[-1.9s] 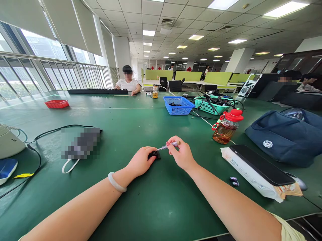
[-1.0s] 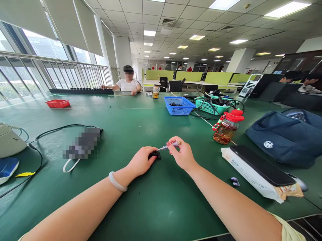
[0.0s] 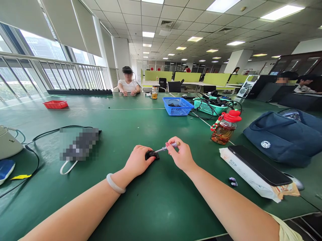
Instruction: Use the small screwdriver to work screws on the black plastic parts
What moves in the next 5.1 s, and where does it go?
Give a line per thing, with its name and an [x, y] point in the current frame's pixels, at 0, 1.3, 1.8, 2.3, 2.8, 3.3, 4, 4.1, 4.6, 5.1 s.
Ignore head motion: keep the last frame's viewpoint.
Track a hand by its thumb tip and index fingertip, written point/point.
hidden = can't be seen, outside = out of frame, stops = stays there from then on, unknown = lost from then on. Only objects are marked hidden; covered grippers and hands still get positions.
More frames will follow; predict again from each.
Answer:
small clear-handled screwdriver: [167, 148] [165, 152] [162, 167] [164, 165] [164, 164] [167, 157] [167, 154] stops
right hand: [166, 142]/[168, 148] [164, 151]/[165, 155] [153, 169]/[160, 170] [156, 166]/[163, 170] [157, 164]/[163, 168] [162, 150]/[167, 161] [165, 146]/[168, 157] stops

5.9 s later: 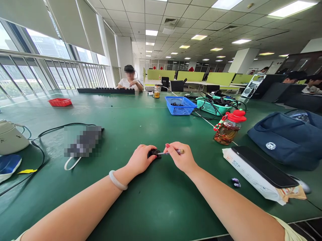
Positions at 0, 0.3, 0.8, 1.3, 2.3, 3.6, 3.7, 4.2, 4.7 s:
small clear-handled screwdriver: [170, 153] [167, 160] [164, 167] [172, 147] [174, 147] [174, 146] [174, 146] [173, 145] [172, 143]
right hand: [166, 144]/[165, 156] [159, 157]/[165, 166] [153, 168]/[162, 170] [170, 138]/[174, 147] [172, 135]/[177, 145] [170, 138]/[175, 146] [169, 139]/[174, 146] [175, 134]/[173, 145] [174, 135]/[175, 128]

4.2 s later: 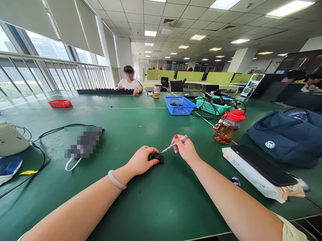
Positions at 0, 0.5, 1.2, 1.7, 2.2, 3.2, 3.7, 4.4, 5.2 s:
right hand: [174, 134]/[173, 145] [174, 135]/[175, 128] [171, 138]/[174, 127] [169, 140]/[172, 125] [171, 138]/[173, 124] [172, 135]/[173, 125] [171, 136]/[173, 130] [174, 133]/[176, 130] [173, 133]/[176, 129]

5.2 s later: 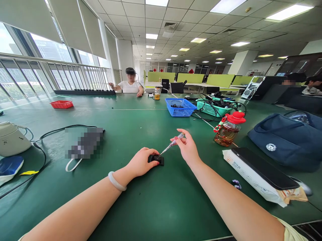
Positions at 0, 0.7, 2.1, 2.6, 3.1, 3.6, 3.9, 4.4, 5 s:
right hand: [174, 135]/[176, 131] [174, 136]/[177, 132] [171, 141]/[172, 137] [172, 141]/[172, 136] [172, 141]/[172, 135] [172, 140]/[172, 134] [171, 140]/[172, 134] [171, 138]/[172, 136] [174, 140]/[173, 134]

